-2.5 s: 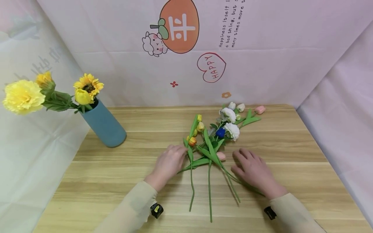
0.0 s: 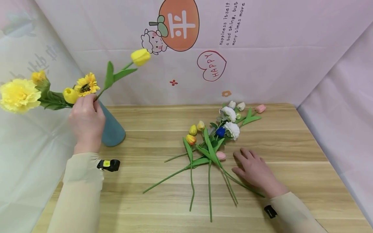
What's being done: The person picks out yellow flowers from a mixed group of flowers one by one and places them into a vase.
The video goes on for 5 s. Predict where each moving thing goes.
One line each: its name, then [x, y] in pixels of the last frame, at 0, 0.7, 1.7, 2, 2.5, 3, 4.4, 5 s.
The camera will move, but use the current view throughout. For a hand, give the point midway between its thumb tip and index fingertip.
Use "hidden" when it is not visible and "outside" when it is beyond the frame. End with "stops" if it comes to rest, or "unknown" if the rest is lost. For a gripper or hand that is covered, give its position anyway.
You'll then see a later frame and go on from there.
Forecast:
yellow tulip: [108, 86] [85, 102] [77, 103] stops
yellow tulip: [191, 166] [191, 166] [191, 166] [191, 166] [186, 165] [171, 158] [136, 105] [111, 91]
pale cream tulip: [216, 159] [216, 159] [216, 159] [215, 159] [214, 158] [220, 151] [215, 153] [215, 153]
orange-yellow tulip: [219, 165] [219, 165] [219, 165] [218, 165] [218, 164] [223, 156] [218, 157] [218, 157]
left hand: [99, 98] [92, 105] [184, 163] [193, 176] [187, 172] [171, 167] [119, 108] [107, 97]
right hand: [237, 161] [237, 161] [229, 165] [231, 177] [234, 179] [234, 170] [246, 159] [246, 159]

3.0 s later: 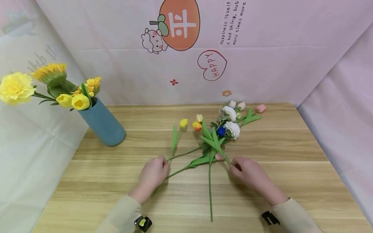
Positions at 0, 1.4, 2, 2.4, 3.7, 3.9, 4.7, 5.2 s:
yellow tulip: [171, 157] [137, 104] [112, 91] [82, 84] [75, 90] stops
pale cream tulip: [220, 151] [216, 152] [216, 152] [216, 152] [212, 154] [212, 156] [211, 157] [204, 157]
orange-yellow tulip: [223, 155] [218, 157] [218, 157] [218, 157] [217, 160] [215, 164] [205, 168] [205, 168]
left hand: [171, 166] [119, 108] [108, 97] [94, 102] [158, 147] [173, 155] [228, 180] [214, 177]
right hand: [235, 169] [246, 159] [246, 159] unknown

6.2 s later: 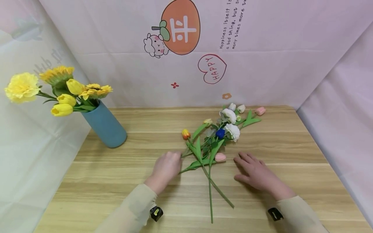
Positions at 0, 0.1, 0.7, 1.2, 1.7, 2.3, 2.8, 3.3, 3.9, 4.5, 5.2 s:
pale cream tulip: [186, 149] [184, 148] [174, 138] [164, 123] [149, 104] [130, 90] [107, 79] [106, 75] [102, 77] [88, 91] [94, 97]
left hand: [183, 160] [180, 159] [162, 149] [148, 131] [127, 109] [109, 98] [102, 97] [98, 102] [97, 102] [94, 101] [142, 127]

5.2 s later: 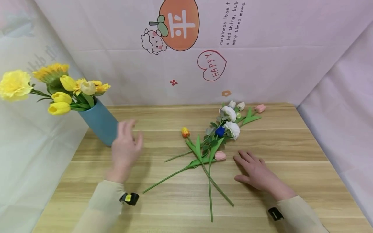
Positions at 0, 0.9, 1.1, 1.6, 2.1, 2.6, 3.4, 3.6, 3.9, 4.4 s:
orange-yellow tulip: [203, 165] [203, 166] [196, 166] [182, 158] [161, 141] [147, 124] [140, 107] [133, 104] [112, 93] [90, 94]
left hand: [141, 126] [211, 177] [206, 176] [186, 164] [158, 145] [136, 123] [126, 102] [122, 100] [106, 95] [96, 102]

